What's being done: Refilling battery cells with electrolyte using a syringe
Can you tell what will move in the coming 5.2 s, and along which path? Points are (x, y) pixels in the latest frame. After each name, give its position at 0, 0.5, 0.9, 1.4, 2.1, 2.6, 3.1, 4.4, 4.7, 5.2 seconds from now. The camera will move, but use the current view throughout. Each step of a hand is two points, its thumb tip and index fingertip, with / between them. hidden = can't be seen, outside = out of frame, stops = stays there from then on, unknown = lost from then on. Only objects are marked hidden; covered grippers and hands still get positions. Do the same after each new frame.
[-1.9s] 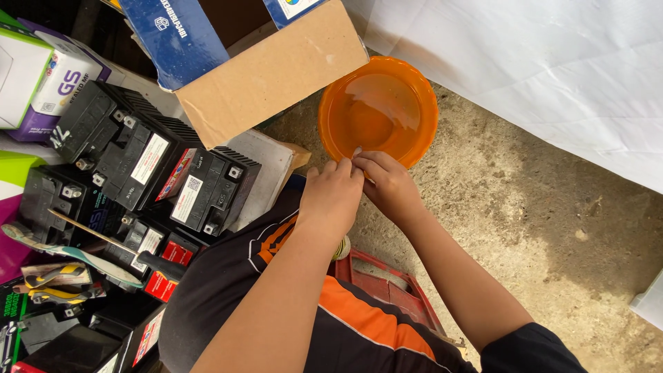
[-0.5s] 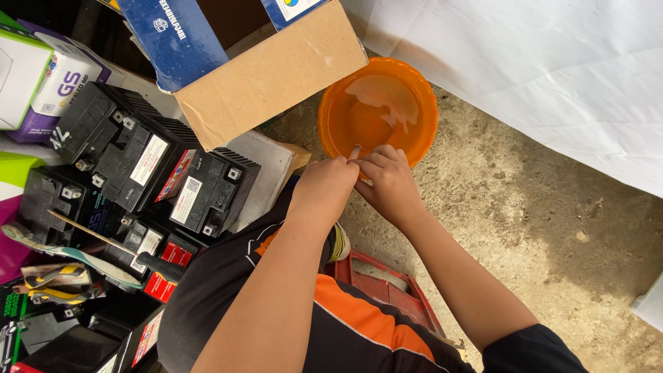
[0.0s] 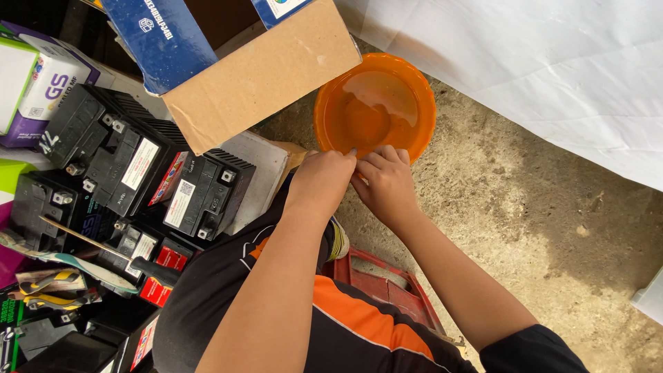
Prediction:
clear plastic syringe without needle: (351, 155) (349, 158) (349, 161) (349, 163) (351, 155) (373, 162) (291, 143) outside outside outside
left hand: (333, 168)/(344, 171) (335, 170)/(342, 159) (337, 178)/(343, 180) (337, 173)/(330, 183) (332, 195)/(340, 198) (336, 264)/(332, 239) outside outside stops
right hand: (348, 170)/(357, 175) (350, 172)/(358, 175) (353, 169)/(358, 174) (351, 169)/(353, 166) (353, 163)/(345, 154) (365, 152)/(359, 143) (284, 164)/(267, 132) outside outside outside

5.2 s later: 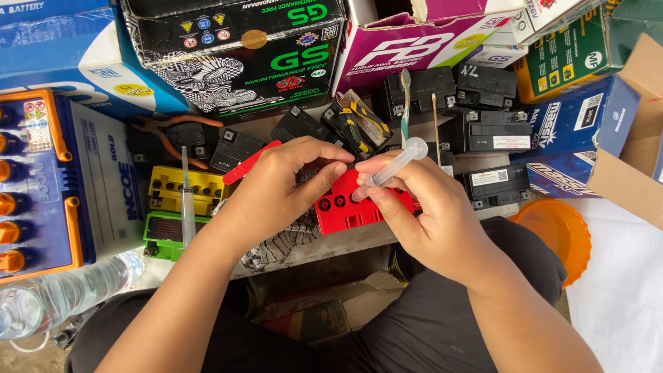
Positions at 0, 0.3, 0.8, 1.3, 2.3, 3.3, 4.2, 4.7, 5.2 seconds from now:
clear plastic syringe without needle: (388, 171) (386, 181) (384, 191) (383, 189) (385, 180) stops
left hand: (338, 172)/(345, 161) (339, 174)/(346, 163) (339, 172)/(348, 165) (337, 170)/(346, 163) (349, 185)/(377, 161) (370, 176)/(394, 165) (371, 178)/(393, 161) (372, 177)/(390, 163) (371, 179)/(382, 168)
right hand: (373, 196)/(363, 172) (370, 201)/(360, 183) (365, 207)/(360, 185) (361, 205)/(361, 182) (386, 186)/(406, 171) (392, 165)/(405, 171) (390, 162)/(400, 168) (390, 166)/(397, 171) (391, 172)/(395, 175)

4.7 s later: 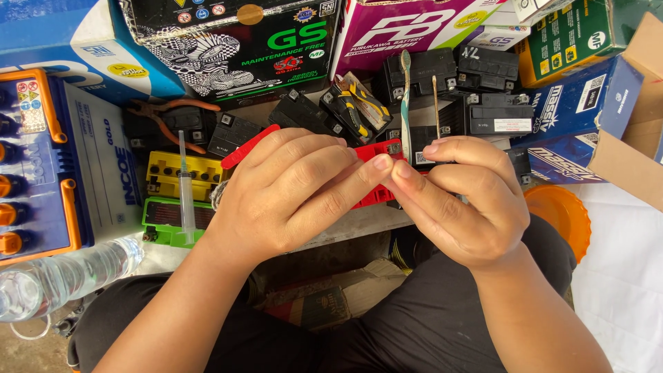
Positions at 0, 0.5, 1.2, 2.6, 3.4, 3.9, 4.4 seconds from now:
clear plastic syringe without needle: (386, 174) (383, 173) (380, 173) (379, 174) (376, 172) (372, 173) (371, 179)
left hand: (367, 172)/(384, 158) (366, 175)/(377, 163) (363, 175)/(371, 166) (361, 177)/(371, 163) (363, 172)/(368, 164) (336, 172)/(354, 125) (349, 223)/(352, 137)
right hand: (386, 160)/(392, 166) (387, 166)/(391, 169) (386, 170)/(386, 171) (388, 159)/(389, 168) (384, 166)/(380, 167) (372, 191)/(368, 135) (368, 193)/(374, 164)

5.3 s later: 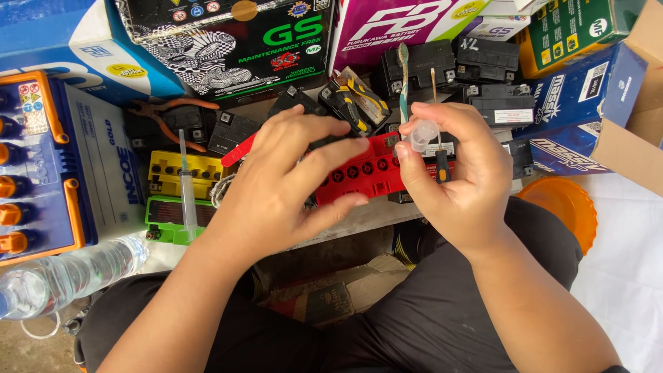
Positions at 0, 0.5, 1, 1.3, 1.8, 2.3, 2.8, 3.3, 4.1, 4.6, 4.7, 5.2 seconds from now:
clear plastic syringe without needle: (420, 136) (416, 135) (413, 136) (450, 140) (662, 218) (642, 285) (612, 270) (588, 259) (586, 258) (580, 251) (578, 249) (575, 248)
left hand: (364, 200)/(361, 144) (395, 229)/(413, 192) (387, 210)/(396, 181) (377, 202)/(383, 171) (469, 269)/(502, 211) outside (569, 268)/(587, 260) (558, 275)/(574, 257) (545, 269)/(554, 255) (544, 254)/(554, 248) (536, 254)/(545, 246) (534, 253)/(538, 248)
right hand: (402, 148)/(419, 109) (404, 140)/(414, 117) (404, 140)/(412, 118) (435, 150)/(462, 113) (628, 220)/(662, 221) (626, 283)/(654, 282) (609, 271)/(623, 273) (588, 262)/(600, 260) (586, 262)/(591, 260) stops

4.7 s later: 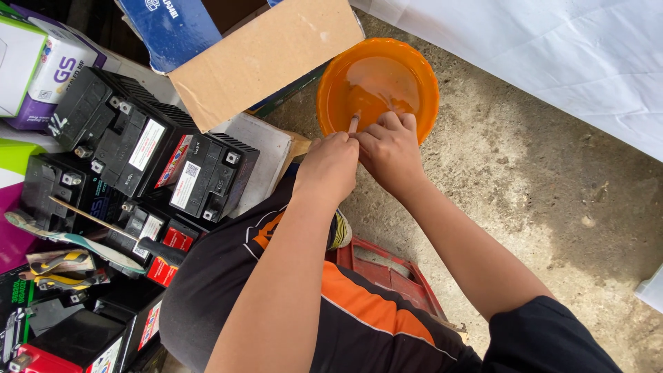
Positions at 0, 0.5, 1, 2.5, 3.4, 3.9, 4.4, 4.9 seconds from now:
clear plastic syringe without needle: (353, 126) (351, 128) (353, 129) (354, 96) outside outside outside outside
left hand: (346, 162)/(350, 142) (344, 164)/(349, 149) (349, 170)/(349, 157) (267, 335)/(270, 307) outside outside outside outside
right hand: (357, 139)/(355, 137) (360, 136)/(355, 136) (357, 129)/(355, 132) (352, 107)/(351, 94) outside outside outside outside

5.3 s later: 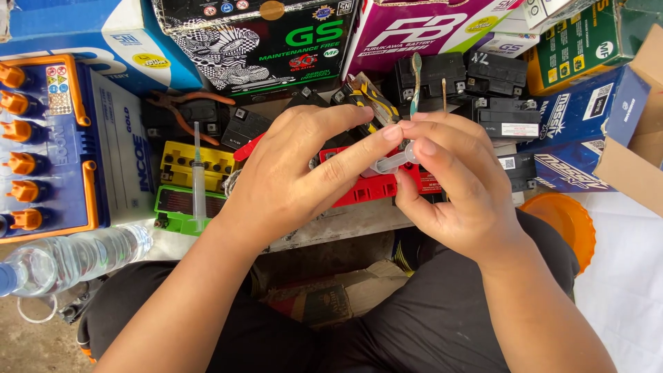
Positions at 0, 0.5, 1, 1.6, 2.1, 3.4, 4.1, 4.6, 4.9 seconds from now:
clear plastic syringe without needle: (397, 161) (411, 156) (412, 156) (410, 156) (406, 157) (398, 160) (395, 160) (392, 162) (389, 163)
left hand: (372, 166)/(395, 134) (379, 171)/(410, 147) (381, 169)/(408, 144) (383, 167)/(406, 140) (382, 162)/(403, 140) (380, 165)/(394, 146) (383, 165)/(390, 151) (382, 168)/(385, 156) (379, 169)/(381, 158)
right hand: (401, 163)/(417, 141) (401, 150)/(425, 143) (397, 149)/(422, 142) (396, 148)/(417, 145) (395, 149)/(409, 148) (399, 150)/(400, 154) (399, 155)/(402, 157) (397, 157)/(399, 161) (395, 159)/(396, 164)

